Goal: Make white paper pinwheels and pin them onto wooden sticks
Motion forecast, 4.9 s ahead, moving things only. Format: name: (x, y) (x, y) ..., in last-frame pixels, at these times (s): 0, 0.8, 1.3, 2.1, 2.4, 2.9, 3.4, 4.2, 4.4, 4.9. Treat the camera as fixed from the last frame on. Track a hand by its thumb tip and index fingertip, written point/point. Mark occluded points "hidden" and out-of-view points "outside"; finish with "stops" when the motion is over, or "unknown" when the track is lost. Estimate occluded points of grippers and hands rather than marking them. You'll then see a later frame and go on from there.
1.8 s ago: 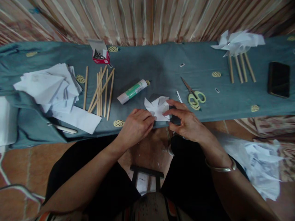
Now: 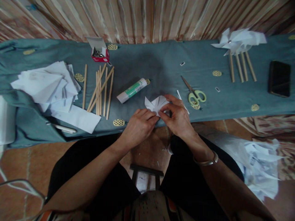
left hand: (156, 121)/(158, 119) (156, 122)/(158, 120) (156, 122)/(158, 120) (155, 120)/(157, 118) (147, 112)/(149, 112) (157, 120)/(156, 117) (155, 119)/(154, 119) (156, 124)/(158, 120) stops
right hand: (161, 112)/(160, 113) (160, 112)/(159, 112) (161, 116)/(154, 114) (168, 114)/(161, 104) (171, 110)/(165, 102) (172, 112)/(164, 110) (169, 117)/(165, 112) (163, 115)/(161, 116) (162, 114)/(160, 115) (161, 115)/(160, 114)

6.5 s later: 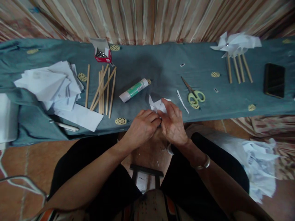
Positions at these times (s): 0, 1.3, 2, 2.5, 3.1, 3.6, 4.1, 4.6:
left hand: (158, 123)/(159, 122) (159, 122)/(159, 120) (159, 122)/(160, 120) (159, 122)/(159, 121) (160, 121)/(159, 120) (159, 120)/(160, 116) (149, 112)/(151, 104) (152, 109)/(143, 91)
right hand: (161, 117)/(155, 112) (167, 116)/(156, 109) (168, 115)/(157, 110) (165, 115)/(154, 110) (167, 114)/(156, 109) (162, 119)/(156, 113) (166, 110)/(167, 100) (165, 105)/(167, 94)

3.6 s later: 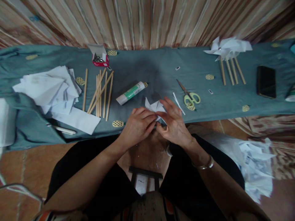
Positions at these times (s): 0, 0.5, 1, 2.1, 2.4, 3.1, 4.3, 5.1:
white paper pinwheel: (155, 109) (155, 111) (153, 107) (131, 91) (87, 75) (85, 85) (88, 86) (89, 86)
left hand: (156, 122)/(157, 119) (146, 115)/(148, 106) (148, 112)/(140, 94) (134, 91)/(133, 93) (91, 74)/(93, 74) (84, 86)/(94, 88) stops
right hand: (159, 121)/(153, 115) (163, 113)/(163, 102) (161, 107)/(163, 97) (164, 93)/(163, 90) (130, 79)/(128, 81) (100, 63)/(100, 66) (92, 65)/(90, 56) unknown

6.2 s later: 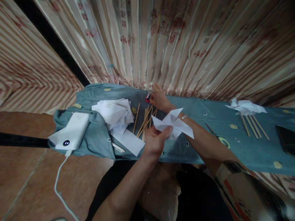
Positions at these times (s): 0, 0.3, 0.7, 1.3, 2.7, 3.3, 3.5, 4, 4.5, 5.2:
white paper pinwheel: (172, 125) (172, 123) (174, 122) (187, 125) (198, 135) stops
small metal thumbtack: hidden hidden (188, 125) (200, 138) (205, 143) (203, 140) stops
left hand: (176, 126)/(172, 125) (176, 125)/(170, 123) (178, 124)/(172, 122) (192, 128)/(184, 125) (204, 140)/(198, 136) (203, 140)/(200, 141) (204, 140)/(201, 140) (204, 141)/(202, 141) (208, 143)/(203, 141) (209, 142)/(203, 139)
right hand: (151, 100)/(149, 101) (160, 101)/(159, 103) (190, 130)/(190, 133) (201, 140)/(199, 139) (208, 145)/(206, 145) (206, 142)/(204, 142) (205, 142)/(204, 143) (204, 142)/(204, 142) (204, 141)/(203, 141) (204, 140)/(208, 134)

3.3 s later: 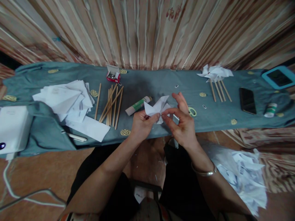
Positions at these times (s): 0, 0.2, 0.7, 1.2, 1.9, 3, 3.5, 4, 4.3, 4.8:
right hand: (164, 116)/(162, 116) (163, 116)/(162, 116) (162, 116)/(162, 116) (162, 114)/(162, 115) (163, 113)/(168, 107) (160, 117)/(165, 117) (160, 116)/(163, 114) stops

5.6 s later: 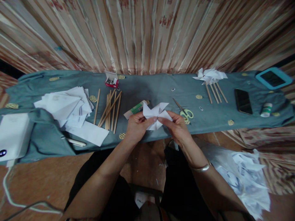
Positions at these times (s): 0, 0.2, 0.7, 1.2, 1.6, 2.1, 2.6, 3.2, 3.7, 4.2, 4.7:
white paper pinwheel: (157, 115) (157, 116) (157, 117) (156, 118) (156, 119) (155, 120) (155, 119) (153, 120) (160, 118) (162, 120) (164, 119)
small metal thumbtack: (157, 118) (157, 119) (158, 120) (157, 120) (156, 121) (156, 122) (155, 121) (153, 123) (161, 119) (164, 121) (166, 120)
wooden stick: (111, 109) (111, 109) (111, 109) (111, 109) (111, 109) (111, 109) (111, 109) (111, 109) (111, 109) (114, 98) (121, 99)
left hand: (159, 118)/(155, 116) (160, 119)/(155, 117) (160, 120)/(156, 117) (159, 120)/(156, 118) (159, 122)/(156, 118) (159, 123)/(155, 119) (159, 123)/(155, 120) (159, 124)/(155, 121) (124, 103)/(126, 100) (113, 101)/(115, 99) (124, 102)/(126, 98)
right hand: (157, 119)/(158, 118) (157, 119)/(157, 118) (159, 119)/(159, 119) (156, 122)/(158, 121) (156, 122)/(156, 121) (156, 123)/(155, 121) (156, 122)/(156, 122) (153, 123)/(153, 122) (163, 119)/(161, 119) (166, 122)/(163, 120) (167, 120)/(164, 120)

